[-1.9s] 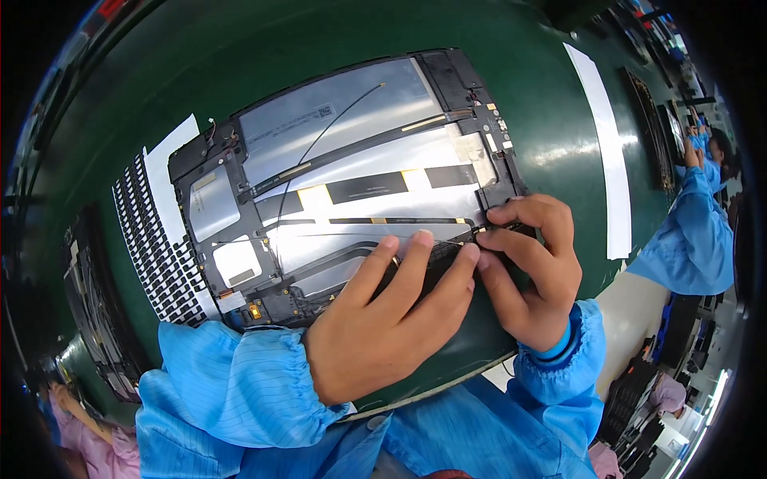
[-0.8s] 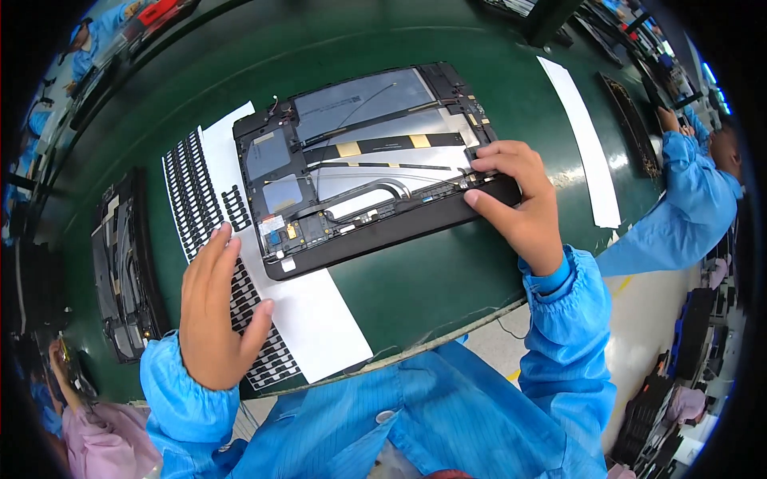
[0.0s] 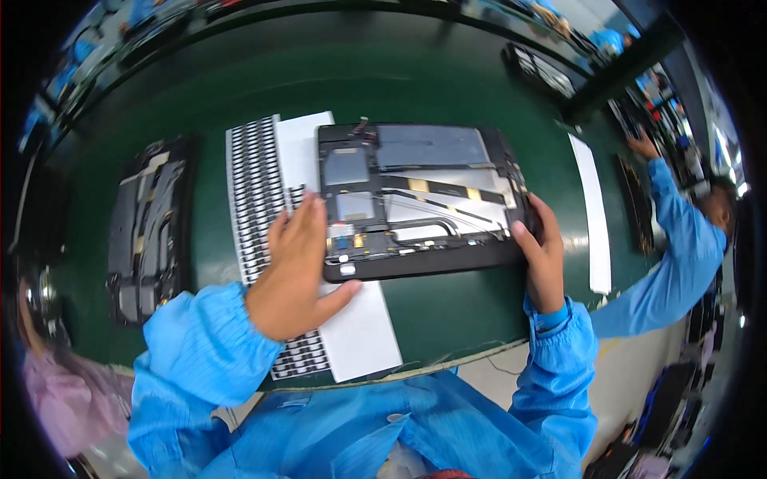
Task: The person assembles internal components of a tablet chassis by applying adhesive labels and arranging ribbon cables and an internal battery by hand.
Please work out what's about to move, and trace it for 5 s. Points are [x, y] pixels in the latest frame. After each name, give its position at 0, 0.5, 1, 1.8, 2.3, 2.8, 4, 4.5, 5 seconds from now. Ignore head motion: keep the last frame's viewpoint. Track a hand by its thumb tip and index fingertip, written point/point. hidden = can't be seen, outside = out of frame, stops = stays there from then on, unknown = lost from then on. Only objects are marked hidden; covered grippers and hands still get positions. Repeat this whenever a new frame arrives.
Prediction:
black tablet chassis on foam tray: [422, 200] [236, 168] [141, 240] [135, 222] stops
black tablet chassis on foam tray: hidden hidden [510, 60] [510, 60] [510, 60] [510, 60] outside [456, 190] [415, 193]
white backing sheet with a few black labels: [330, 269] [330, 269] [330, 269] [330, 269] [330, 269] [326, 250] [327, 239] [332, 244] [322, 245]
left hand: [343, 288]/[318, 203] [269, 344]/[162, 292] [207, 348]/[146, 332] [188, 330]/[124, 324] [287, 334]/[272, 279] [355, 194]/[376, 126] outside [341, 328]/[349, 276] [333, 295]/[333, 253]
right hand: [522, 227]/[530, 199] [446, 92]/[428, 43] [160, 126]/[163, 120] unknown

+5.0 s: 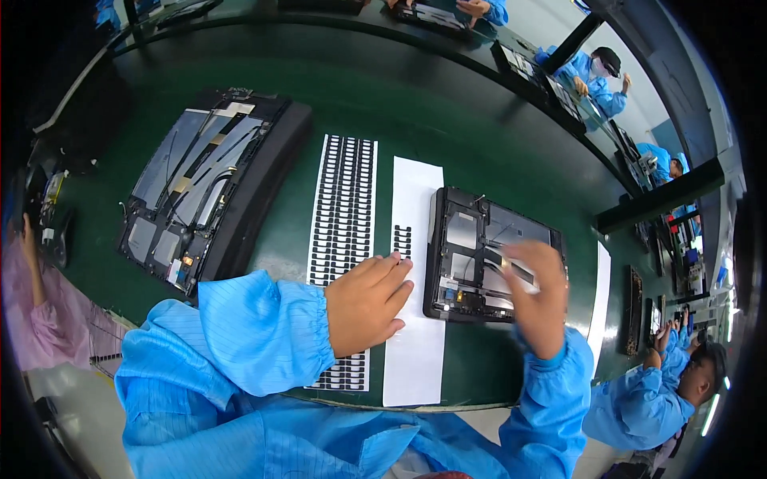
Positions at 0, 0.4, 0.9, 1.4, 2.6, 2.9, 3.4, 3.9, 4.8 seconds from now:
left hand: [395, 322]/[410, 285] [401, 329]/[414, 286] [389, 334]/[417, 303] [437, 344]/[456, 331] [453, 348]/[470, 337] [454, 346]/[469, 337] [454, 348]/[466, 343] [463, 347]/[479, 335] [394, 322]/[408, 278]
right hand: [511, 274]/[514, 257] [419, 241]/[421, 235] [557, 294]/[553, 292] [509, 333]/[510, 330] [516, 332]/[524, 327] [503, 338]/[509, 321] [501, 339]/[508, 322] [501, 337]/[508, 324] [414, 228]/[416, 226]

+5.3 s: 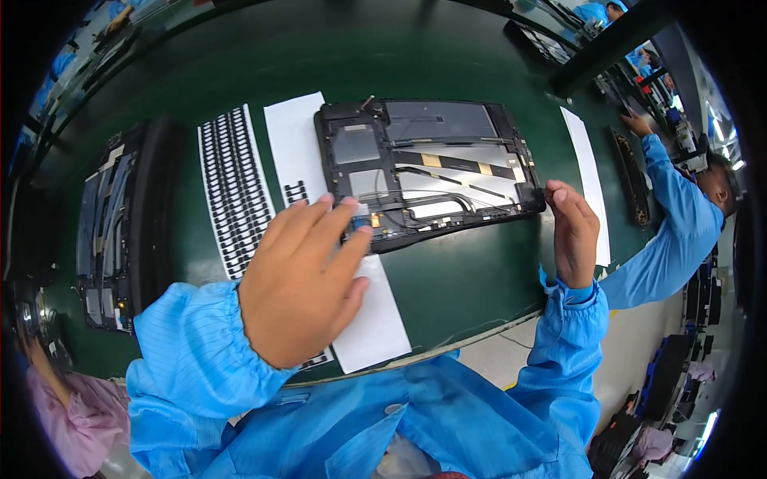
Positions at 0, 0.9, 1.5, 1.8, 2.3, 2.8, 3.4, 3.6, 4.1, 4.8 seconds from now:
black tablet chassis on foam tray: [429, 171] [430, 164] [438, 162] [438, 162] [438, 162] [438, 162] [438, 162] [428, 164] [432, 163] [100, 231]
left hand: [346, 282]/[365, 232] [438, 262]/[459, 237] [472, 264]/[488, 239] [464, 265]/[482, 242] [471, 264]/[484, 245] [473, 272]/[480, 243] [391, 315]/[446, 266] [322, 292]/[347, 230] [348, 262]/[320, 173] [153, 332]/[107, 333]
right hand: [555, 196]/[548, 189] [518, 226]/[519, 221] [515, 229]/[519, 224] [512, 233]/[518, 220] [514, 233]/[516, 219] [514, 232]/[516, 219] [512, 219]/[514, 210] [503, 211]/[508, 205] [537, 167]/[535, 152] [123, 124]/[122, 110]

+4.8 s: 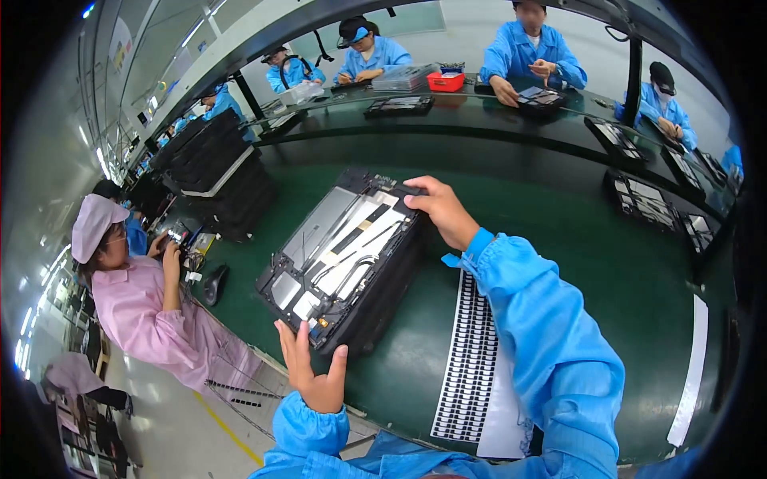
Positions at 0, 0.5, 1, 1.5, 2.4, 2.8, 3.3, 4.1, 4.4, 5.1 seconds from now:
black tablet chassis on foam tray: [644, 200] [644, 200] [644, 200] [644, 200] [644, 200] [644, 200] [644, 200] [621, 204] [598, 335] [602, 337]
white backing sheet with a few black labels: [509, 401] [509, 401] [509, 401] [509, 401] [509, 401] [528, 355] stops
sheet full of black adhesive labels: [470, 359] [470, 359] [470, 359] [470, 359] [470, 359] [465, 338] [472, 328] stops
left hand: [340, 350]/[304, 323] [325, 341]/[284, 318] [322, 334]/[289, 309] [323, 329]/[286, 304] [330, 345]/[262, 319] [474, 377]/[489, 327] [552, 201]/[533, 178] [587, 268]/[563, 193] [497, 414]/[515, 376] [502, 407]/[521, 369]
right hand: [404, 198]/[401, 184] [393, 210]/[401, 193] [396, 197]/[406, 194] [404, 189]/[411, 196] [446, 167]/[454, 172] [541, 375]/[544, 335] [625, 222]/[638, 222] [684, 243]/[679, 228] [672, 359]/[670, 343] [537, 341]/[539, 329]

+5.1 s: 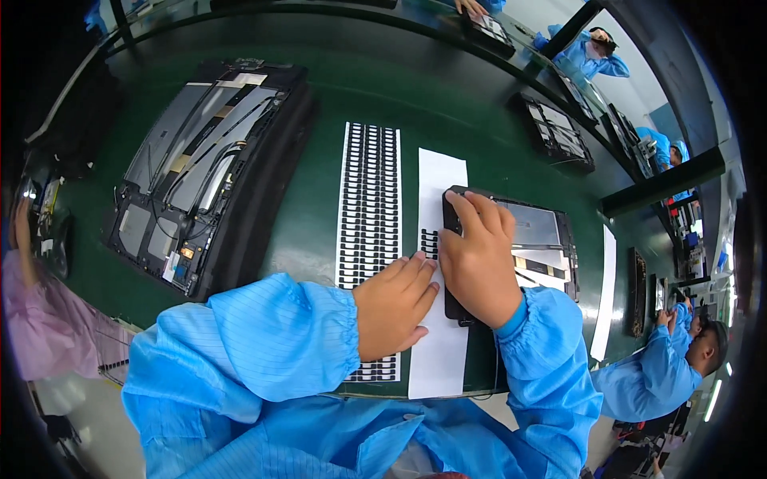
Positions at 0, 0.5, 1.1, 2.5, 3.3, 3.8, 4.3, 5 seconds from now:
black tablet chassis on foam tray: [518, 251] [518, 251] [500, 261] [502, 259] [502, 259] [502, 259] [490, 250] [468, 246]
left hand: [415, 329]/[432, 285] [411, 329]/[434, 285] [445, 337]/[474, 329] [480, 341]/[492, 330] [401, 306]/[424, 272] [391, 305]/[415, 272] [475, 337]/[511, 310] [487, 329]/[518, 310]
right hand: [449, 254]/[452, 240] [453, 232]/[456, 228] [520, 325]/[522, 320] [517, 328]/[526, 315] [461, 267]/[461, 255] [488, 242]/[486, 236] [573, 302]/[571, 301] [556, 308]/[556, 307]

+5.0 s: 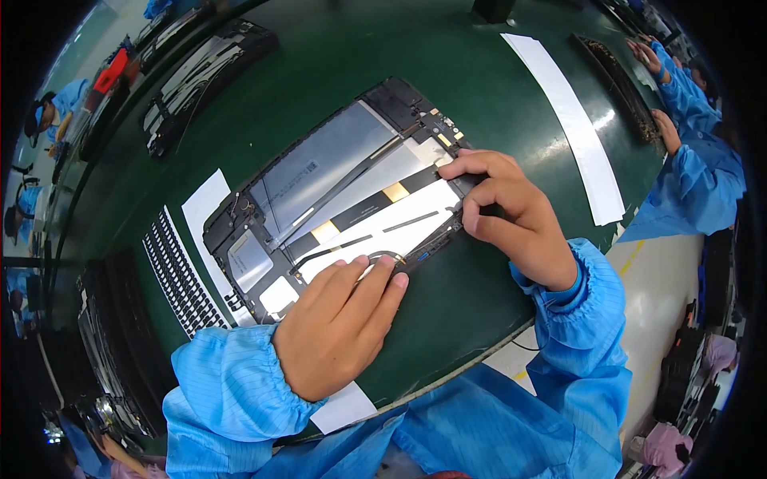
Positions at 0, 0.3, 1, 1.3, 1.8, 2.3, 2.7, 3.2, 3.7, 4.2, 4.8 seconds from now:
black tablet chassis on foam tray: [345, 206] [345, 206] [345, 206] [345, 206] [345, 206] [348, 200] [324, 191] [103, 340] [119, 367] [115, 374] [115, 374]
black tablet chassis on foam tray: [201, 84] [201, 84] [201, 84] [201, 84] [201, 84] [201, 84] [201, 84] [201, 84] [201, 84] [110, 179] [174, 95]
left hand: [372, 324]/[394, 279] [370, 343]/[402, 289] [413, 294]/[444, 255] [415, 295]/[439, 256] [423, 292]/[450, 255] [288, 358]/[251, 297] [290, 349]/[211, 298] [171, 434]/[132, 439] [182, 416]/[149, 438] [199, 416]/[159, 446] [204, 434]/[167, 459]
right hand: [474, 221]/[471, 222] [474, 221]/[471, 222] [486, 219]/[485, 212] [480, 232]/[479, 216] [479, 226]/[480, 220] [483, 167]/[486, 144] [461, 132]/[459, 114] [57, 243]/[65, 228] [77, 267]/[85, 254] [120, 227]/[112, 227] [151, 161]/[156, 145]

